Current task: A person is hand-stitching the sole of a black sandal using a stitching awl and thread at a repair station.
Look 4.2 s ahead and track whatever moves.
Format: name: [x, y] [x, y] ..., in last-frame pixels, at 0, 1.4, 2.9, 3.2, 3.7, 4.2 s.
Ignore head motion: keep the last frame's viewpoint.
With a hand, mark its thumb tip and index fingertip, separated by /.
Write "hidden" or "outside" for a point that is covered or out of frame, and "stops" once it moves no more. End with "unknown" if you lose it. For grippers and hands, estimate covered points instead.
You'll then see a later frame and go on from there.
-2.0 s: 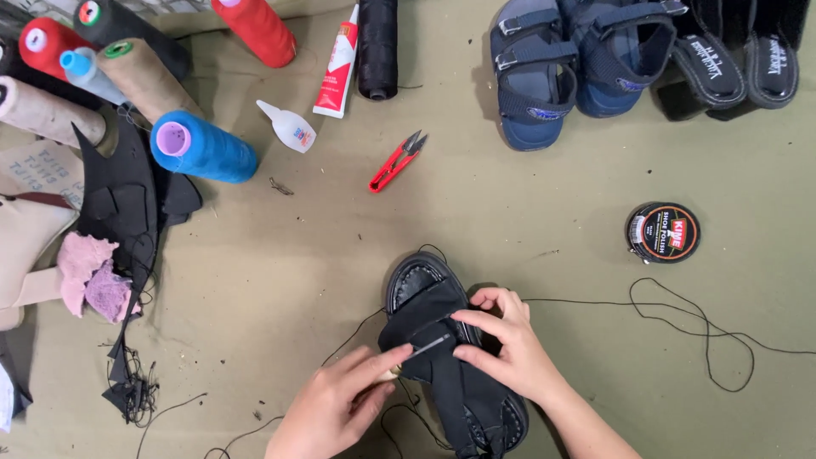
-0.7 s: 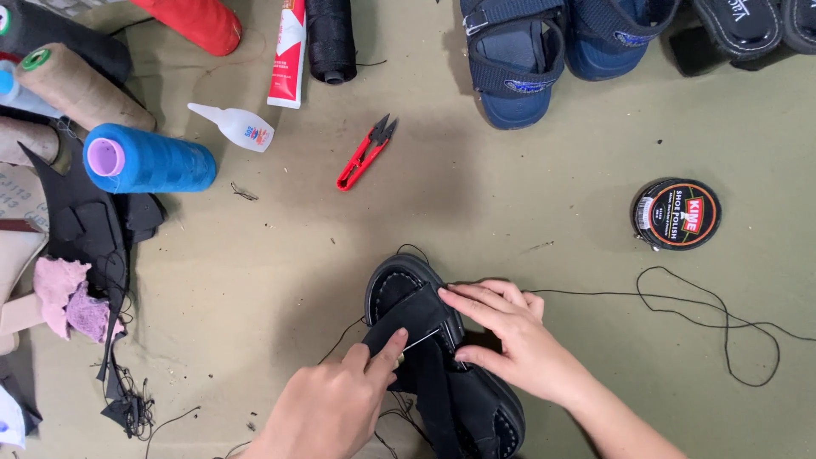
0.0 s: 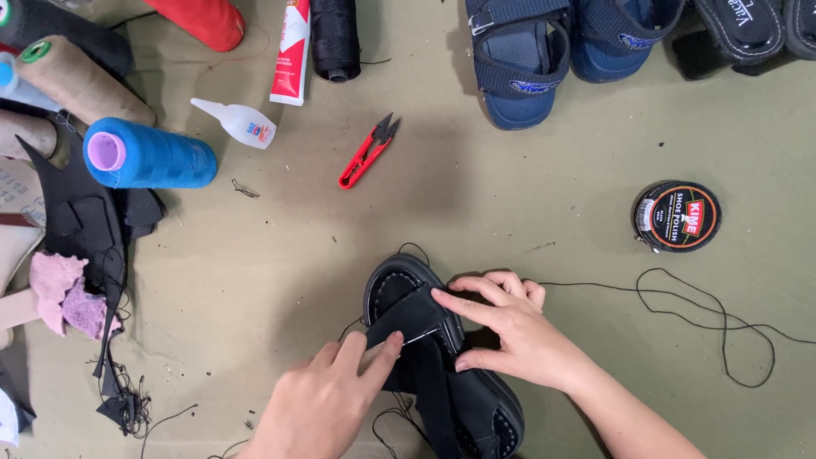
wooden-handled stitching awl: [393, 349] [412, 343] [416, 340] [416, 340] [423, 336] hidden
left hand: [345, 367]/[390, 335] [370, 369]/[414, 332] [381, 357]/[419, 326] [382, 361]/[421, 325] [391, 358]/[425, 324] [408, 345]/[436, 317]
right hand: [449, 367]/[432, 299] [457, 359]/[432, 273] stops

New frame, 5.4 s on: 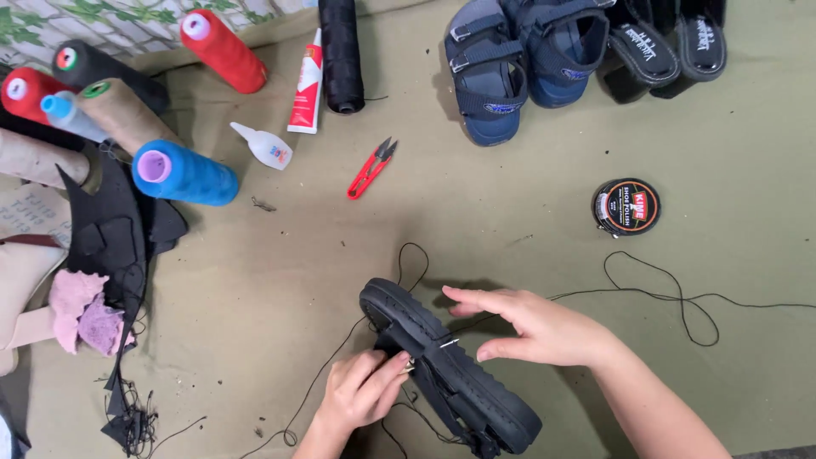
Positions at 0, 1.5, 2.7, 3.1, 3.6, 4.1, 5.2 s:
black cross-strap sandal: [449, 366] [437, 386] [440, 362] [454, 345] [448, 340] [453, 330] [436, 332]
wooden-handled stitching awl: [412, 362] [386, 393] [408, 382] [416, 369] [411, 365] [410, 354] [390, 368]
long black stitching thread: [587, 291] [533, 319] [544, 320] [549, 317] [548, 316] [548, 313] [503, 273]
left hand: [401, 372]/[403, 355] [390, 383]/[393, 366] [406, 378]/[408, 365] [410, 361]/[415, 351] [408, 354]/[416, 344] [410, 339]/[419, 328] [388, 361]/[403, 350]
right hand: [475, 357]/[444, 292] [460, 345]/[463, 341] [470, 341]/[453, 338] [492, 319]/[457, 312] [468, 332]/[463, 313] [444, 327]/[460, 298] [424, 322]/[446, 306]

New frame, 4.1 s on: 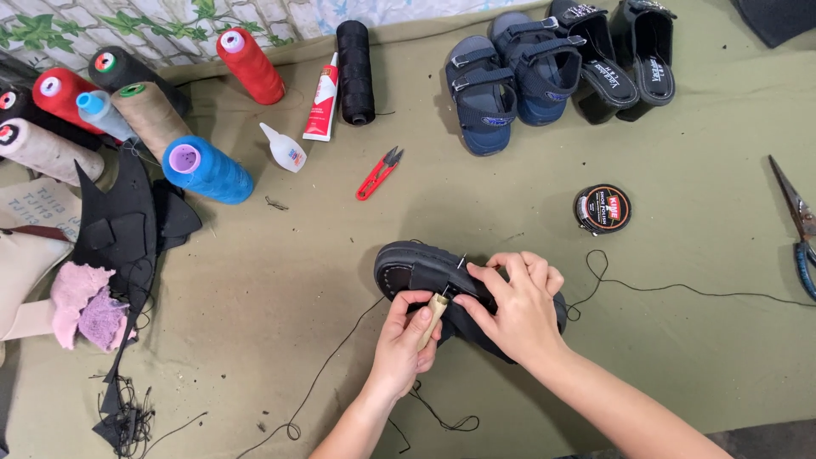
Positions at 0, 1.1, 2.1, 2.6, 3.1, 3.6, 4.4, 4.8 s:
black cross-strap sandal: [465, 300] [451, 301] [453, 306] [454, 312] [457, 314] [466, 317] stops
wooden-handled stitching awl: [436, 307] [416, 328] [419, 343] [403, 350] [330, 293] [358, 286] stops
long black stitching thread: [542, 297] [500, 258] [499, 263] [536, 298] [512, 253] [506, 250] stops
left hand: [428, 308]/[433, 302] [405, 332]/[417, 325] [417, 362]/[413, 340] [398, 364]/[400, 351] [335, 318]/[318, 292] [405, 310]/[396, 285] [428, 299]/[424, 289] [435, 297]/[432, 298]
right hand: [458, 296]/[472, 271] [441, 291]/[459, 279] [441, 299]/[459, 285] [454, 286]/[463, 278] [470, 300]/[459, 274] [447, 268]/[423, 270] [447, 288]/[438, 280] [448, 287]/[446, 284]

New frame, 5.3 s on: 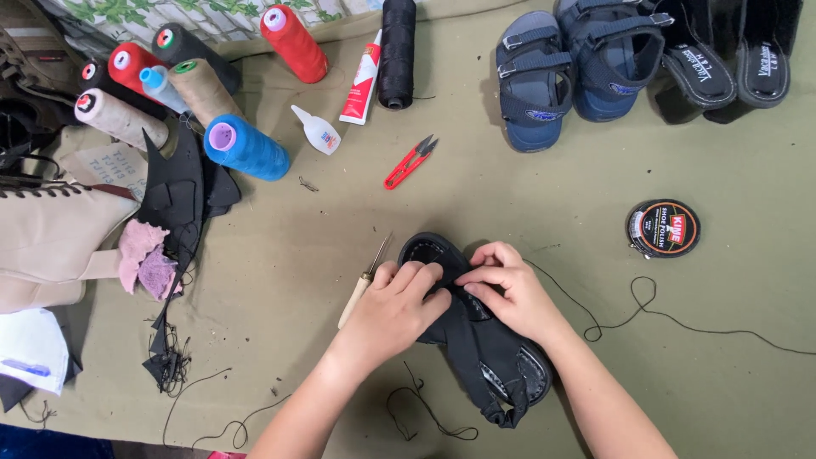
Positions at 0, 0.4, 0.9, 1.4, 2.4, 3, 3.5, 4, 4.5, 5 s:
long black stitching thread: [535, 266] [548, 277] [551, 281] [542, 272] [547, 277] [545, 277] [389, 316] [387, 315] [483, 275] [489, 282]
left hand: [433, 289]/[431, 303] [462, 284]/[452, 296] [432, 287]/[434, 289] [438, 289]/[429, 295] [445, 277]/[440, 284] [436, 309]/[432, 312] [76, 389]/[121, 373] [39, 421]/[66, 399] [306, 303]/[320, 253] [410, 330]/[393, 312]
right hand: [465, 286]/[462, 285] [467, 286]/[469, 284] [473, 284]/[477, 285] [464, 284]/[465, 282] [463, 272]/[463, 270] [460, 275]/[461, 273] [459, 275]/[460, 277] [479, 261]/[462, 260] [491, 286]/[489, 284] [515, 267]/[508, 287]

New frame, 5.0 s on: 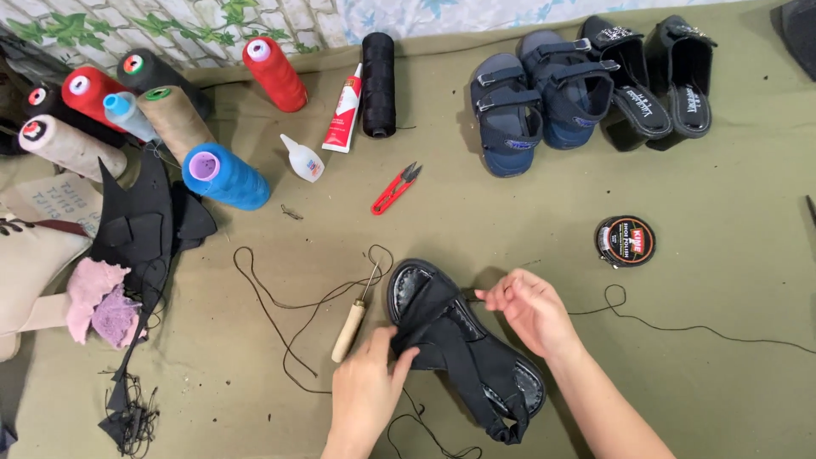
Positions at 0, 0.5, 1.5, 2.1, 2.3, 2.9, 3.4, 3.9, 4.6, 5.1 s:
long black stitching thread: [485, 297] [529, 297] [557, 308] [556, 235] [539, 258] [553, 287] [558, 288] [562, 292] [585, 305] [565, 289]
left hand: [413, 351]/[393, 336] [444, 309]/[432, 306] [429, 288]/[429, 288] [430, 311]/[437, 307] [429, 317]/[418, 316] [457, 315]/[447, 318] [455, 311]/[447, 318] [452, 311]/[445, 319] [457, 314]/[446, 324] [441, 315]/[433, 330]
right hand: [513, 281]/[509, 301] [570, 263]/[567, 281] [648, 283]/[648, 307] [493, 298]/[486, 276] [487, 304]/[499, 315] [534, 266]/[531, 292] [566, 266]/[554, 291] [608, 270]/[586, 290] [651, 284]/[644, 307] [462, 338]/[481, 276]

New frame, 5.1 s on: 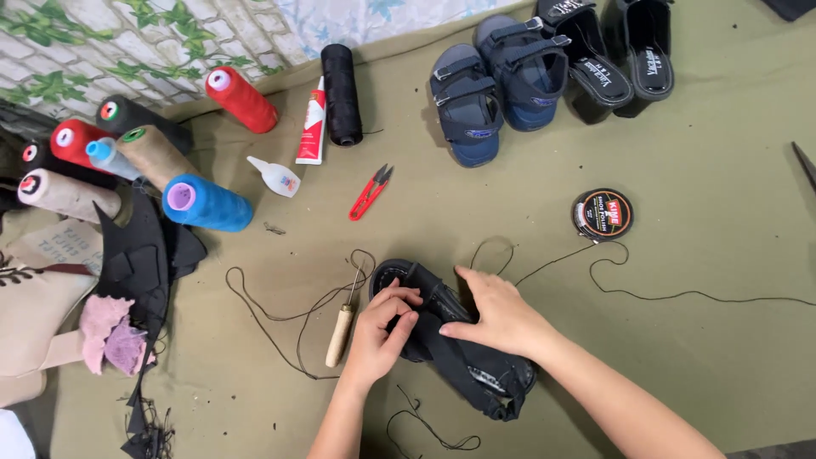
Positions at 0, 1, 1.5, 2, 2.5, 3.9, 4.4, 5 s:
black cross-strap sandal: [453, 338] [432, 327] [433, 317] [433, 317] [433, 318] [439, 322] [438, 325] [465, 310]
long black stitching thread: [542, 265] [542, 265] [498, 271] [491, 270] [484, 275] [500, 282] [500, 286] [541, 274]
left hand: [412, 312]/[407, 326] [408, 363]/[404, 373] [405, 341]/[406, 351] [396, 334]/[393, 347] [399, 325]/[391, 342] [404, 320]/[406, 333] [401, 319]/[404, 333] [410, 303]/[400, 324]
right hand: [441, 331]/[458, 268] [437, 330]/[459, 311] [465, 297]/[469, 305] [472, 304]/[467, 296] [477, 309]/[459, 309] [485, 306]/[466, 298] [479, 306]/[464, 306] [507, 297]/[477, 288]

